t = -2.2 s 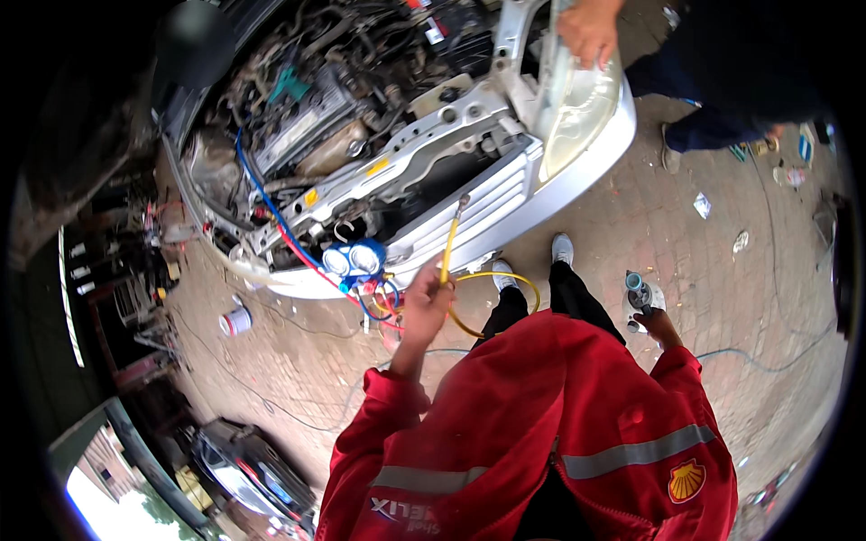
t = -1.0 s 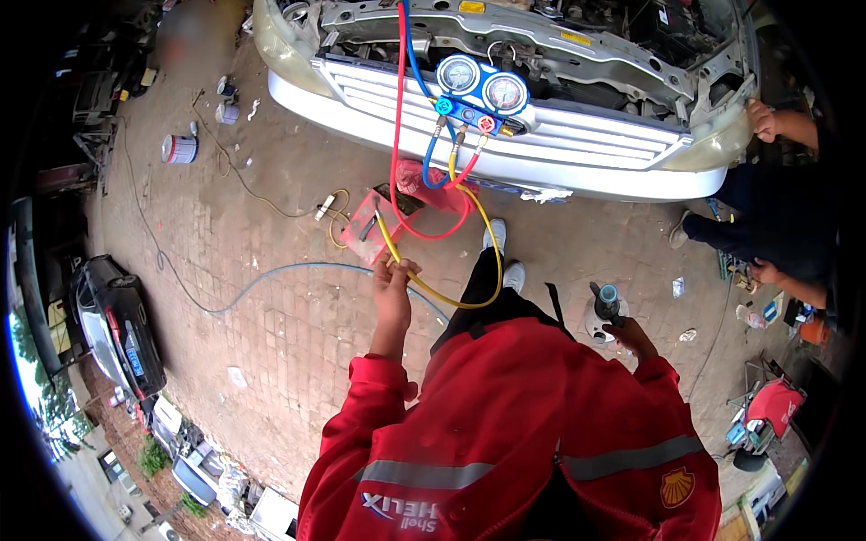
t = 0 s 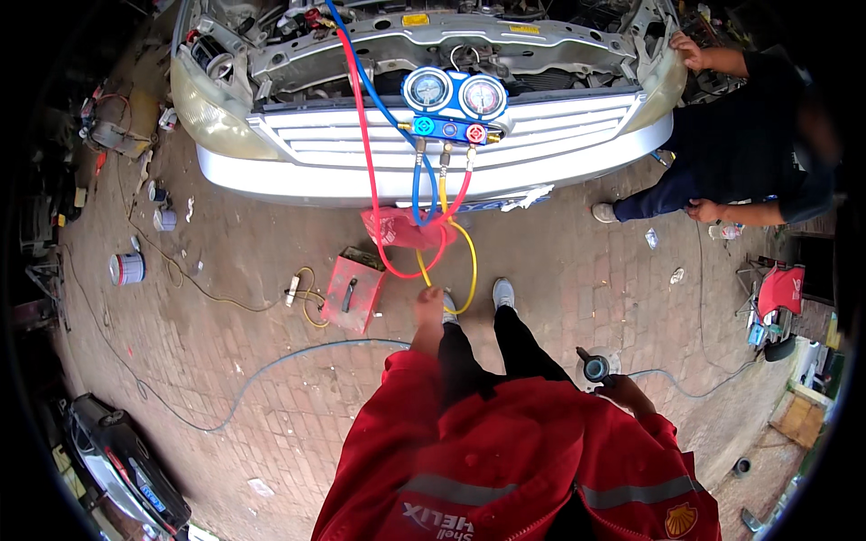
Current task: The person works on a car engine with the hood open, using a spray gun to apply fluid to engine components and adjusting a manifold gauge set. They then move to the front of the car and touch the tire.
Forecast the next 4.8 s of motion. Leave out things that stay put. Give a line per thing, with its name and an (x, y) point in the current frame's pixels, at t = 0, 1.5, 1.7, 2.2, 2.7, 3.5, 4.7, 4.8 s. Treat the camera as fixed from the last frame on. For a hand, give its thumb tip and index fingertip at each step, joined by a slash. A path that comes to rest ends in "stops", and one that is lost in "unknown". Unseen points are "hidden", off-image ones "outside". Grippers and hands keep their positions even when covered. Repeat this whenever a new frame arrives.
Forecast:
white pump spray bottle with grey head: (598, 371) (543, 300) (539, 288) (527, 310) (516, 327) (400, 259) (396, 371) (397, 380)
yellow gauge hose: (472, 285) (436, 262) stops
left hand: (436, 291)/(434, 287) (341, 343)/(330, 332) (347, 333)/(344, 326) (325, 309)/(321, 302) (317, 291)/(317, 288) (391, 246)/(404, 225) (396, 402)/(386, 393) (392, 401)/(382, 397)
right hand: (596, 391)/(603, 386) (541, 310)/(545, 317) (534, 300)/(539, 305) (528, 323)/(537, 323) (515, 343)/(527, 342) (400, 290)/(410, 279) (396, 385)/(398, 367) (395, 397)/(393, 379)

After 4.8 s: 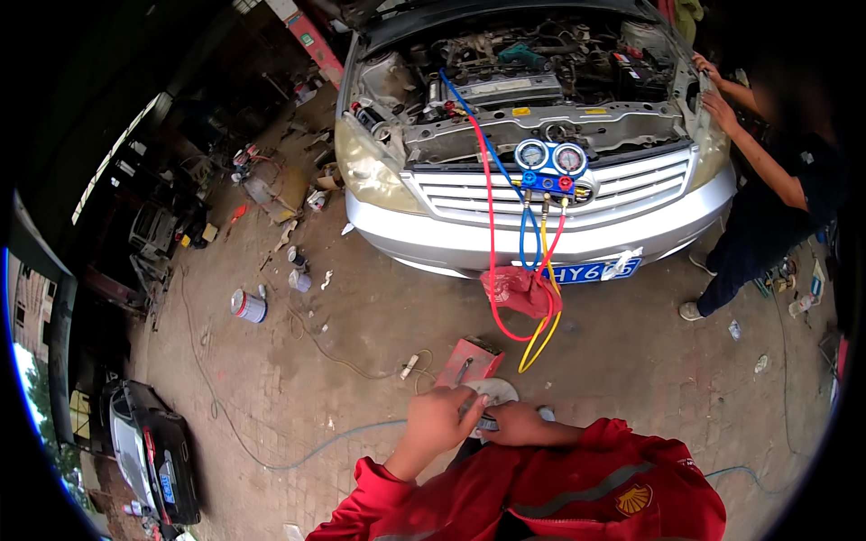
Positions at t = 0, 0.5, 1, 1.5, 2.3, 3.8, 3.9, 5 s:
white pump spray bottle with grey head: (489, 402) (430, 421) (370, 439) (334, 399) (404, 407) (336, 430) (329, 435) (313, 257)
left hand: (479, 401)/(471, 398) (399, 431)/(401, 431) (349, 426)/(345, 431) (326, 409)/(320, 413) (364, 406)/(363, 407) (307, 444)/(306, 447) (300, 448)/(299, 451) (287, 242)/(291, 250)
right hand: (480, 432)/(484, 417) (435, 455)/(448, 443) (375, 450)/(385, 442) (349, 423)/(354, 412) (403, 419)/(411, 408) (352, 451)/(362, 444) (346, 455)/(356, 448) (312, 285)/(320, 284)

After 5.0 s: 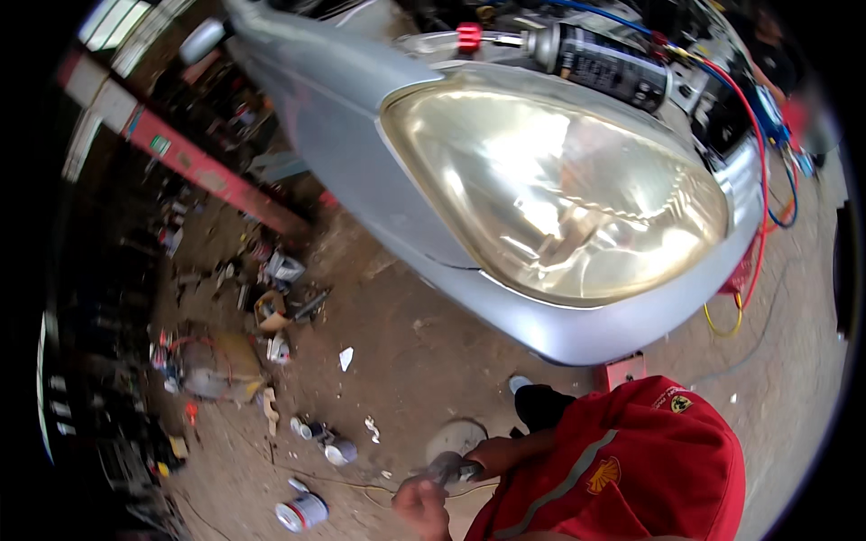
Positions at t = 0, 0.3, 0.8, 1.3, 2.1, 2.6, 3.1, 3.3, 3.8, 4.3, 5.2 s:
white pump spray bottle with grey head: (453, 453) (429, 385) (461, 460) (495, 477) (510, 472) (489, 468) (539, 465) (582, 467) (612, 473) (609, 490) (578, 496)
left hand: (422, 482)/(434, 483) (348, 424)/(361, 419) (425, 456)/(435, 451) (455, 489)/(461, 478) (418, 439)/(426, 428) (402, 416)/(402, 409) (413, 422)/(413, 413) (448, 416)/(446, 403) (446, 336)/(415, 304) (465, 333)/(443, 282) (385, 220)/(355, 182)
right hand: (473, 483)/(472, 470) (408, 439)/(421, 423) (413, 464)/(429, 462) (442, 489)/(456, 482) (473, 489)/(485, 487) (466, 482)/(475, 478) (525, 484)/(531, 483) (566, 479)/(568, 481) (611, 473)/(610, 477) (600, 493)/(600, 498) (563, 505)/(568, 507)

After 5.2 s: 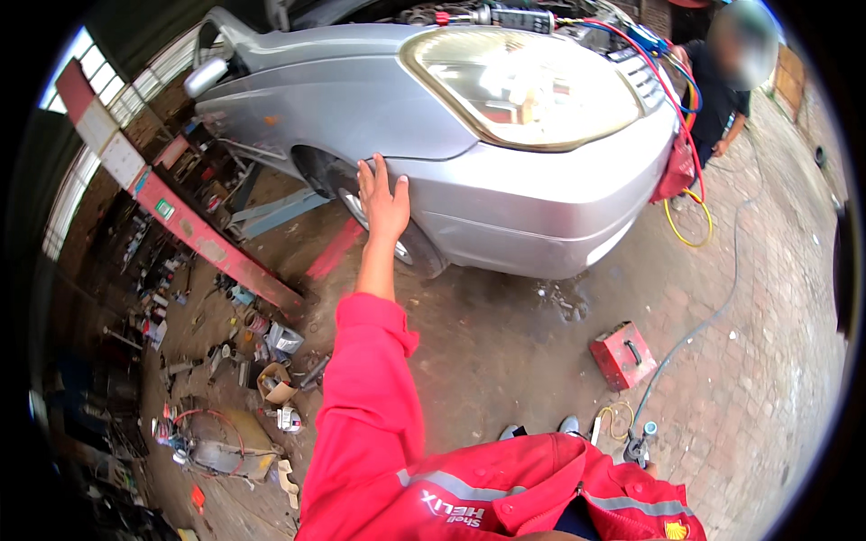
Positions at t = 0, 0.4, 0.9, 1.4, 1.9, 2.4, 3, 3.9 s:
white pump spray bottle with grey head: (639, 449) (644, 458) (636, 445) (649, 444) (639, 415) (583, 379) (514, 396) (502, 413)
left hand: (402, 181)/(376, 156) (532, 272)/(511, 224) (569, 280)/(544, 233) (584, 361)/(589, 334) (489, 451)/(485, 445) (494, 403)/(491, 393) (509, 361)/(510, 347) (441, 485)/(431, 483)
right hand: (629, 464)/(634, 466) (635, 470)/(638, 477) (630, 455)/(632, 461) (641, 454)/(643, 458) (640, 420)/(644, 428) (581, 404)/(586, 400) (519, 403)/(527, 400) (507, 424)/(523, 419)

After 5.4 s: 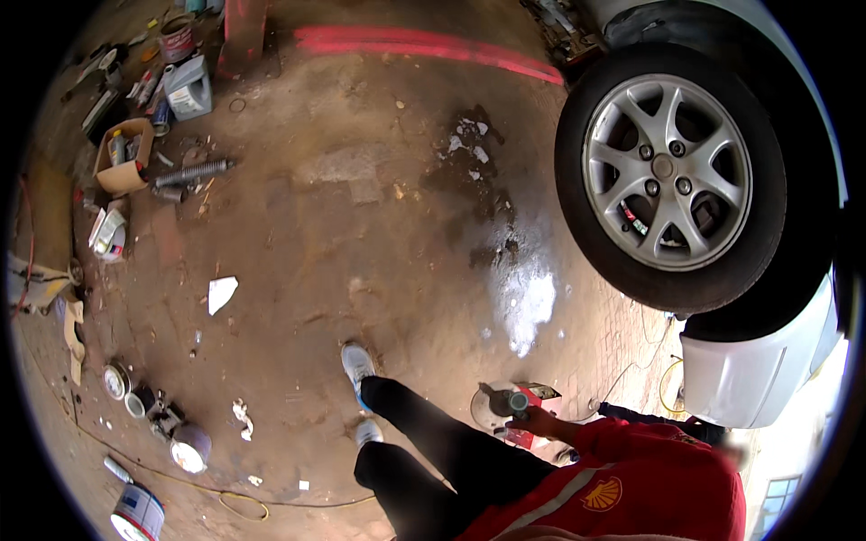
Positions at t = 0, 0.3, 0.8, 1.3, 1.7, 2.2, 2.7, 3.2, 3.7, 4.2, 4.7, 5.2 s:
white pump spray bottle with grey head: (499, 406) (491, 413) (471, 429) (464, 411) (469, 346) (441, 242) (410, 160) (422, 140) (419, 125) (456, 168) (402, 209) hidden
left hand: (396, 537)/(398, 536) (376, 525)/(377, 524) (346, 528)/(348, 525) (219, 449)/(219, 442) (222, 229)/(229, 218) (357, 77)/(364, 75) outside outside outside (488, 157)/(529, 159) (482, 147)/(515, 130) (469, 128)/(492, 110)
right hand: (507, 425)/(513, 421) (500, 437)/(503, 426) (474, 457)/(483, 450) (467, 433)/(476, 430) (457, 366)/(461, 369) (433, 256)/(437, 267) (397, 164)/(399, 174) (411, 135)/(407, 145) (407, 117)/(405, 126) (446, 174)/(447, 179) (417, 223)/(417, 220) (394, 230)/(394, 232)

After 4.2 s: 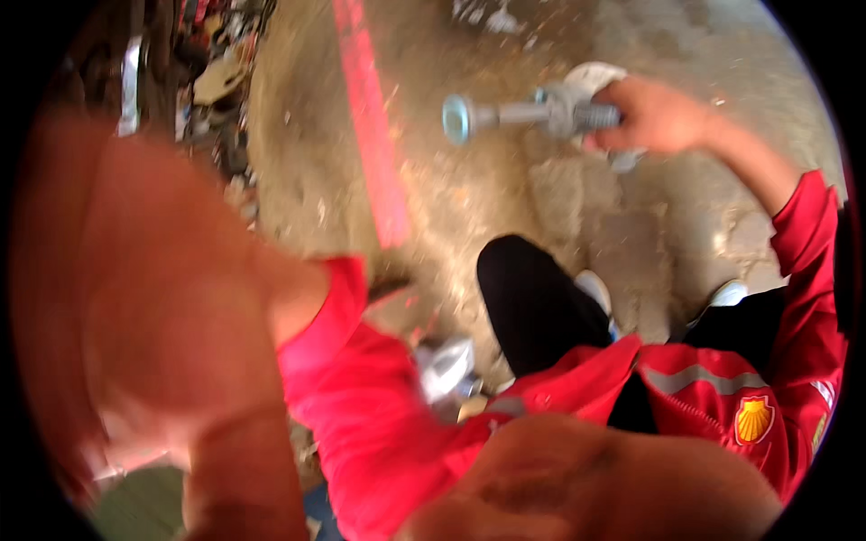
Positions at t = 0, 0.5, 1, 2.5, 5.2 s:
white pump spray bottle with grey head: (579, 111) (635, 182) hidden (751, 123) (792, 232)
left hand: (616, 304)/(702, 56) outside (459, 512)/outside unknown
right hand: (599, 147)/(605, 128) (672, 176)/(663, 161) (669, 201)/(669, 191) (763, 150)/(763, 137) unknown

